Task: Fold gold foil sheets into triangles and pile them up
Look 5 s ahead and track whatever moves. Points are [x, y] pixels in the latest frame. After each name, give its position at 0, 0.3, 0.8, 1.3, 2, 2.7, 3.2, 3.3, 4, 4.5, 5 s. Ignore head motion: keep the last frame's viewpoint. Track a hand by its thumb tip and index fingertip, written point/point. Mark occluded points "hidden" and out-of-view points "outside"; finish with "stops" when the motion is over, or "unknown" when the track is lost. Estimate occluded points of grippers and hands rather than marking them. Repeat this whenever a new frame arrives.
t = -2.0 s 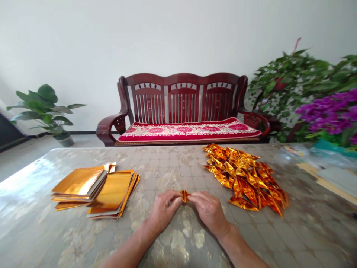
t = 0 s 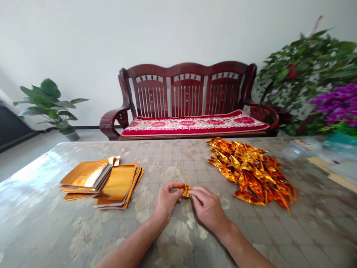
folded gold foil ingot: [186, 191] [185, 190] [186, 190] [186, 190] [188, 189] [189, 187] [188, 185] [187, 185] [188, 185] [191, 180] [209, 168]
left hand: [187, 190]/[184, 186] [186, 189]/[183, 185] [188, 189]/[186, 186] [188, 191]/[186, 187] [179, 191]/[185, 186] [180, 189]/[184, 191] [180, 187]/[184, 187] [179, 186]/[183, 186] [181, 187]/[185, 186] [176, 184]/[177, 175] [175, 184]/[179, 179]
right hand: [195, 194]/[186, 192] [195, 195]/[186, 193] [195, 195]/[185, 192] [191, 195]/[183, 195] [199, 191]/[190, 189] [199, 189]/[193, 189] [200, 188]/[192, 187] [200, 188]/[190, 186] [200, 187]/[192, 185] [204, 184]/[198, 184] [221, 176]/[216, 175]

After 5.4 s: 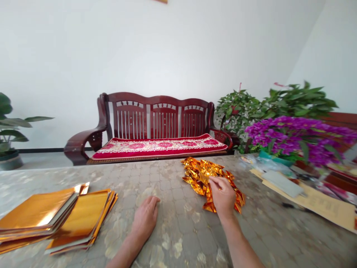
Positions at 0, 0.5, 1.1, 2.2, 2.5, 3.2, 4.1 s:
folded gold foil ingot: [205, 177] [232, 179] [232, 187] [237, 200] [237, 201] hidden hidden
right hand: [212, 179]/[209, 177] [241, 185]/[238, 182] [239, 186]/[235, 184] [241, 198]/[239, 195] [243, 199]/[241, 197] [247, 194]/[242, 183] [245, 195]/[245, 189]

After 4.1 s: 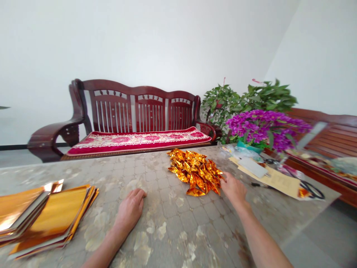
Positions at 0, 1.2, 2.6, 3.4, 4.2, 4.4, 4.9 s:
gold foil sheet with white back: [58, 212] [58, 212] [58, 212] [58, 212] [62, 210] [62, 210] [122, 211]
left hand: [141, 198]/[145, 199] [141, 197]/[145, 199] [141, 197]/[146, 199] [104, 203]/[111, 202] [62, 212]/[66, 214] [61, 210]/[64, 214] [119, 218]/[124, 220]
right hand: [223, 179]/[223, 174] [220, 183]/[221, 176] [193, 171]/[194, 174] [161, 190]/[160, 195] [160, 192]/[159, 195] [161, 192]/[160, 196] [153, 196]/[150, 192]

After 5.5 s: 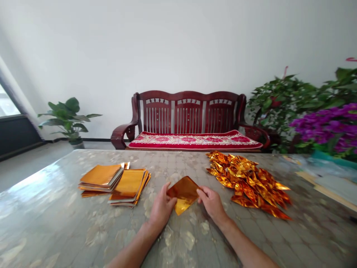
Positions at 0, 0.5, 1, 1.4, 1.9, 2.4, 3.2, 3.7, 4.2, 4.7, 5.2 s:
left hand: [173, 198]/[170, 183] [172, 202]/[179, 190] [172, 189]/[171, 183] [175, 192]/[175, 192] [173, 194]/[176, 195] [165, 200]/[176, 193] [173, 192]/[168, 198] stops
right hand: [198, 189]/[193, 189] [198, 202]/[189, 202] [196, 189]/[195, 193] [199, 189]/[196, 186] [198, 194]/[196, 193] [201, 198]/[192, 197] [196, 191]/[196, 197] [198, 193]/[203, 201] [200, 194]/[203, 200] stops

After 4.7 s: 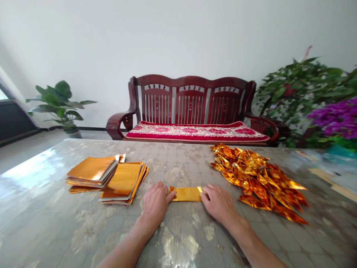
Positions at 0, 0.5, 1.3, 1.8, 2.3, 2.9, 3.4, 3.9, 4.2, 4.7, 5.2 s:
left hand: [173, 191]/[167, 198] [172, 190]/[167, 196] [177, 197]/[181, 197] [192, 225]/[188, 199] [187, 229]/[175, 200] [177, 212]/[171, 196] [180, 204]/[191, 203] [176, 203]/[183, 203] [177, 205]/[183, 203] [179, 201]/[181, 206] [178, 199]/[177, 207]
right hand: [204, 192]/[206, 199] [205, 193]/[205, 199] [203, 193]/[204, 194] [194, 201]/[189, 199] [207, 210]/[197, 200] [203, 192]/[204, 190] [197, 210]/[193, 214] [204, 209]/[197, 208] [195, 211]/[197, 211] [197, 206]/[194, 207] [199, 202]/[198, 209]

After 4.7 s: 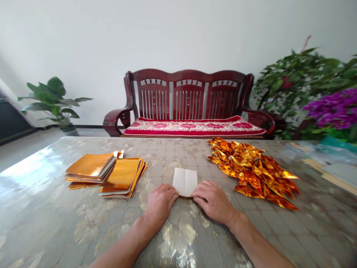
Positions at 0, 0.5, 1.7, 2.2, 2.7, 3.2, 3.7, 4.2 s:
left hand: [177, 193]/[179, 197] [177, 191]/[176, 198] [175, 191]/[170, 197] [175, 191]/[169, 195] [175, 192]/[173, 187] [182, 208]/[187, 197] [180, 209]/[183, 202] [173, 209]/[178, 196]
right hand: [194, 197]/[191, 198] [196, 193]/[195, 199] [196, 193]/[199, 198] [197, 193]/[199, 198] [197, 193]/[200, 198] [195, 190]/[199, 195] [189, 201]/[183, 200] [202, 199]/[195, 202]

